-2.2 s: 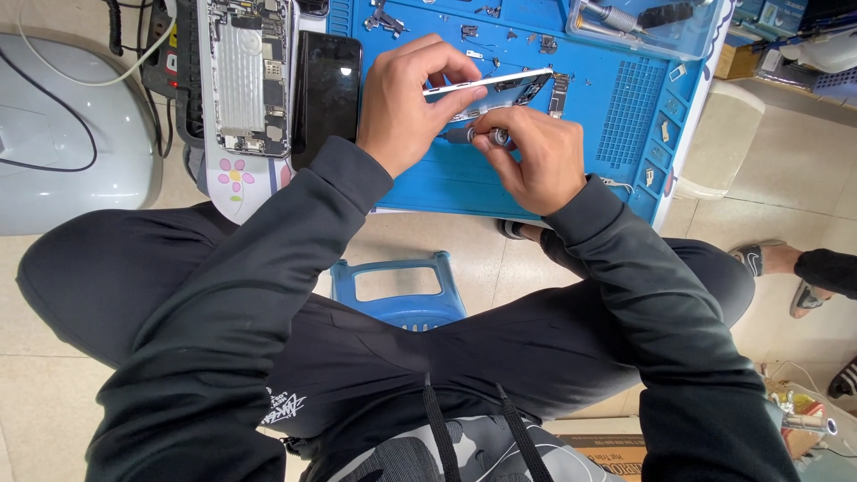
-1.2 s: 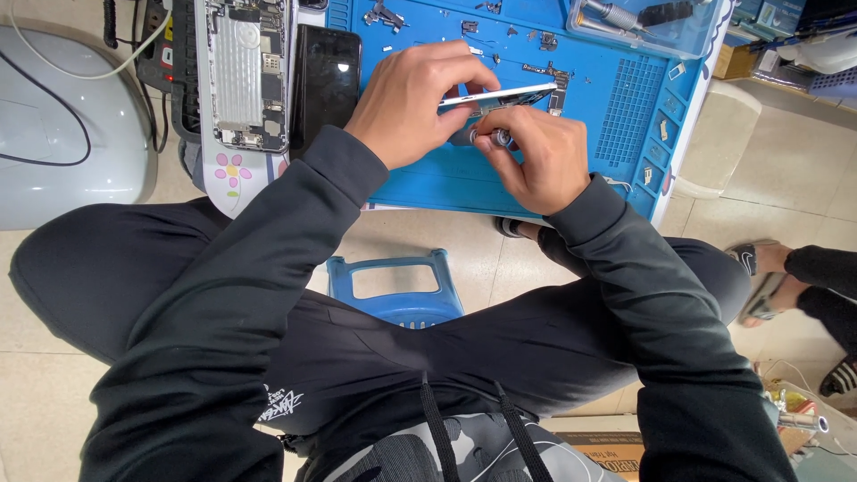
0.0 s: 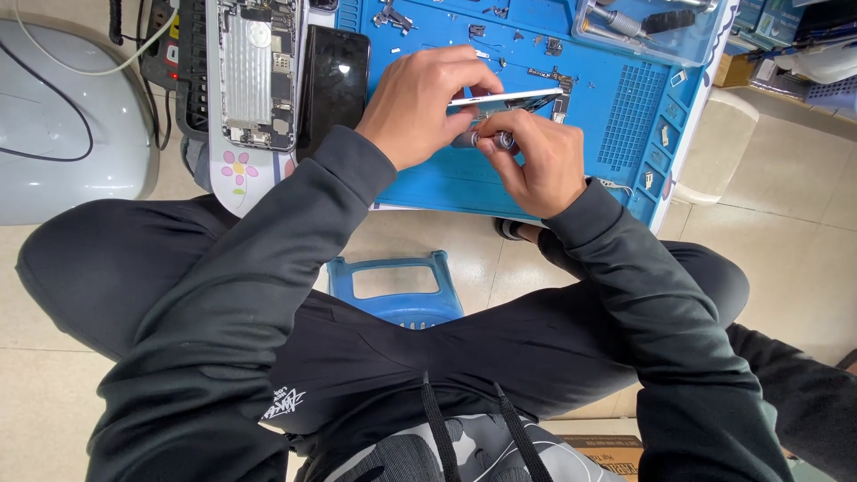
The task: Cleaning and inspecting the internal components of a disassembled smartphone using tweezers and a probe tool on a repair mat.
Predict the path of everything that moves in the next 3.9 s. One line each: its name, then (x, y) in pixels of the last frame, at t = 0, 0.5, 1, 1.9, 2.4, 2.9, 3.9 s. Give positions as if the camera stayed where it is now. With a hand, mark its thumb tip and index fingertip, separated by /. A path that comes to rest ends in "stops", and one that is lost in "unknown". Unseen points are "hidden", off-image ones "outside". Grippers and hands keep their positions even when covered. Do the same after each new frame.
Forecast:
silver precision screwdriver: (479, 139) (479, 138) (486, 136) (527, 113) (555, 102) (541, 98) (541, 96)
left hand: (478, 104)/(491, 99) (478, 106)/(490, 99) (478, 105)/(491, 101) (464, 106)/(483, 95) (472, 135)/(485, 97) (482, 127)/(476, 109) (485, 117)/(479, 107)
right hand: (485, 139)/(484, 134) (484, 138)/(485, 135) (492, 133)/(494, 132) (546, 102)/(549, 102) (586, 83)/(582, 86) (573, 82)/(569, 85) (570, 82)/(567, 85)

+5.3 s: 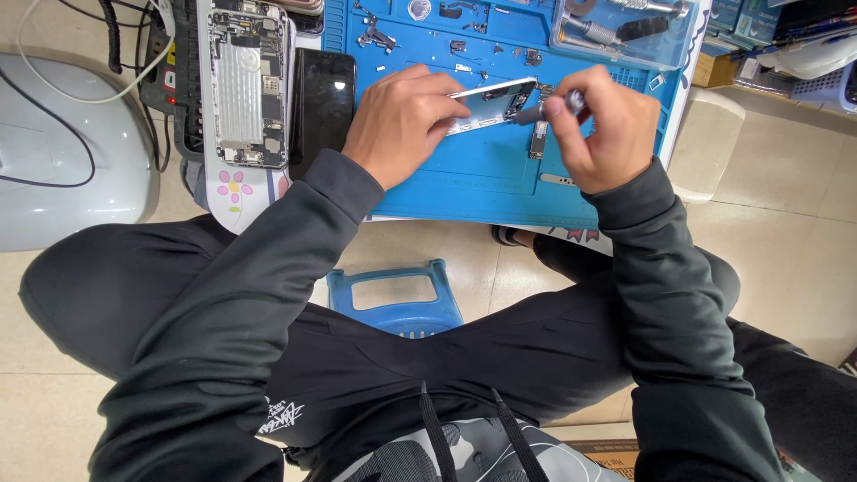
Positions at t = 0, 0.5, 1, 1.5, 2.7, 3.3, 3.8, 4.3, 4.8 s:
silver precision screwdriver: (540, 112) (531, 143) (520, 136) (520, 135) (515, 144) (517, 143) (535, 131) (528, 120) (523, 122)
left hand: (455, 118)/(463, 111) (453, 118)/(456, 125) (447, 118)/(446, 131) (450, 118)/(451, 128) (447, 118)/(449, 129) (448, 120)/(448, 130) (450, 138)/(456, 127) (470, 150)/(464, 134) (471, 147)/(466, 135)
right hand: (550, 97)/(561, 100) (522, 137)/(526, 138) (520, 131)/(515, 130) (517, 132)/(513, 132) (513, 139)/(508, 144) (515, 137)/(511, 143) (545, 118)/(531, 118) (546, 108)/(522, 112) (540, 109)/(514, 116)

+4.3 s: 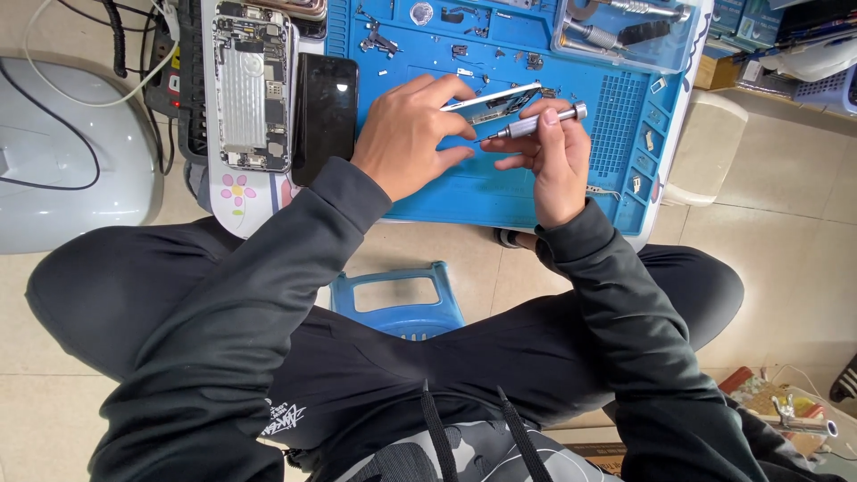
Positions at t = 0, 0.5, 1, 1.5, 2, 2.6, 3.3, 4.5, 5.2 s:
silver precision screwdriver: (530, 125) (526, 127) (527, 127) (530, 130) (528, 131) (527, 131) (534, 129) (591, 107) (633, 81)
left hand: (473, 155)/(467, 138) (473, 151)/(468, 139) (475, 152)/(468, 138) (475, 154)/(468, 142) (476, 153)/(463, 139) (477, 152)/(464, 140) (451, 132)/(460, 129) (421, 105)/(455, 120) (415, 113)/(433, 117)
right hand: (548, 114)/(524, 117) (542, 114)/(517, 121) (543, 114)/(518, 120) (546, 120)/(522, 123) (543, 121)/(522, 123) (543, 122)/(521, 124) (550, 119)/(530, 122) (615, 99)/(590, 95) (659, 77)/(635, 69)

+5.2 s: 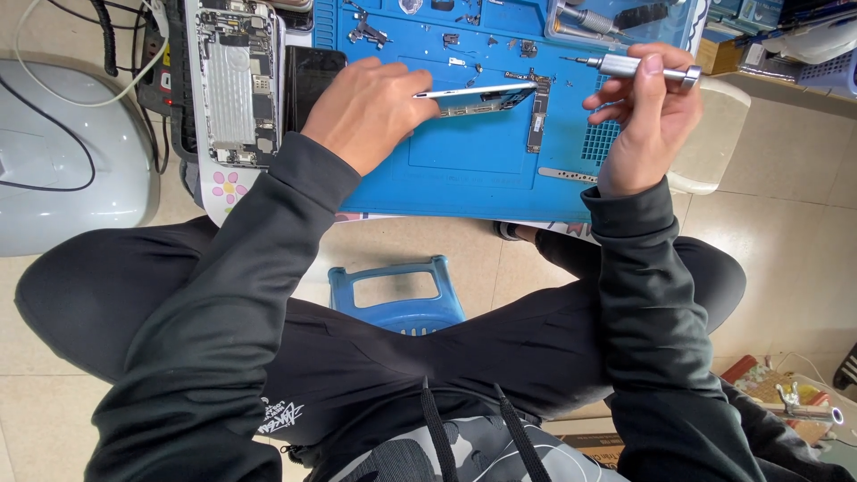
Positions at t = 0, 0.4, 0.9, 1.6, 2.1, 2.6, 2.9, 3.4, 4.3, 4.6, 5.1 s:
silver precision screwdriver: (629, 67) (643, 63) (651, 8) (621, 14) stops
metal tweezers: (578, 177) (578, 177) (578, 177) (578, 177) (587, 178) (623, 173) (616, 165) (518, 196) (475, 171) (444, 151) (436, 148)
right hand: (655, 61)/(632, 54) (668, 58)/(643, 51) (647, 12)/outside (624, 67)/(614, 79) (583, 187)/(590, 170) (588, 169)/(594, 161) (561, 169)/(563, 150) (483, 197)/(486, 194) (446, 168)/(445, 161) (421, 145)/(418, 145) (419, 144)/(416, 143)

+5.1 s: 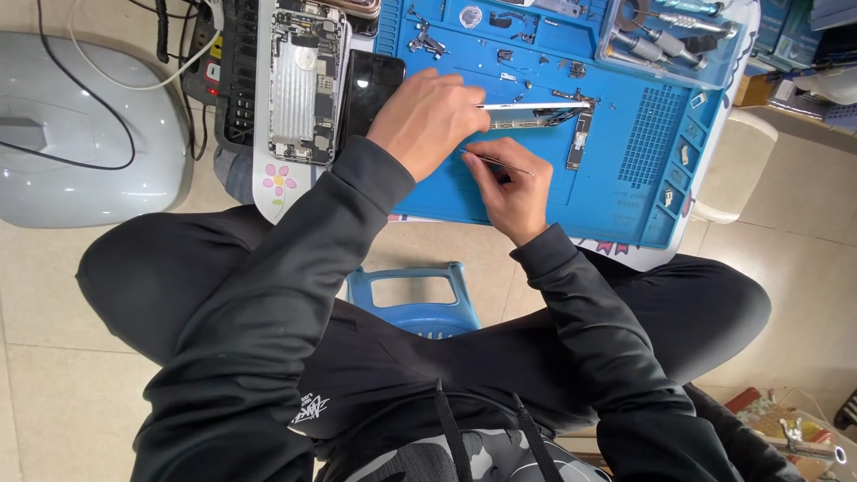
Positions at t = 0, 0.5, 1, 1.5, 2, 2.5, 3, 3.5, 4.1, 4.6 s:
metal tweezers: (495, 162) (493, 161) (541, 164) (545, 164) (540, 164) (539, 163) (540, 163) (538, 167) stops
right hand: (469, 155)/(466, 155) (467, 156)/(465, 155) (515, 154)/(514, 153) (520, 155)/(518, 152) (515, 154)/(514, 151) (515, 155)/(514, 151) (516, 154)/(515, 153) (513, 159)/(512, 157) (508, 159)/(507, 156) (508, 160)/(505, 158)

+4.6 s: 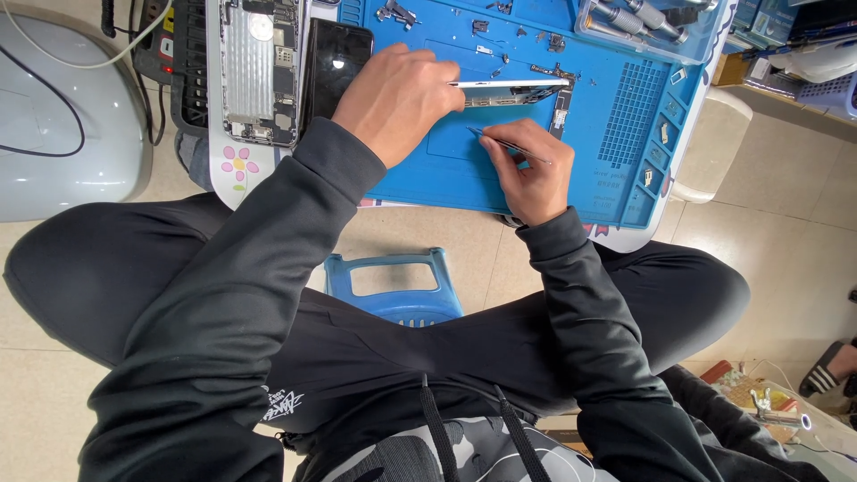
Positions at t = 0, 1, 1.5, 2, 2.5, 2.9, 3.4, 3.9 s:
metal tweezers: (512, 146) (511, 148) (516, 130) (514, 125) (519, 123) (517, 129) (520, 129) (667, 176)
left hand: (433, 98)/(448, 107) (435, 100)/(456, 102) (433, 96)/(446, 111) (433, 94)/(438, 116) (453, 95)/(447, 107) stops
right hand: (486, 139)/(483, 136) (484, 140)/(482, 135) (491, 122)/(489, 117) (486, 118)/(483, 114) (489, 114)/(487, 106) (488, 116)/(483, 110) (490, 117)/(487, 109) (645, 145)/(646, 136)

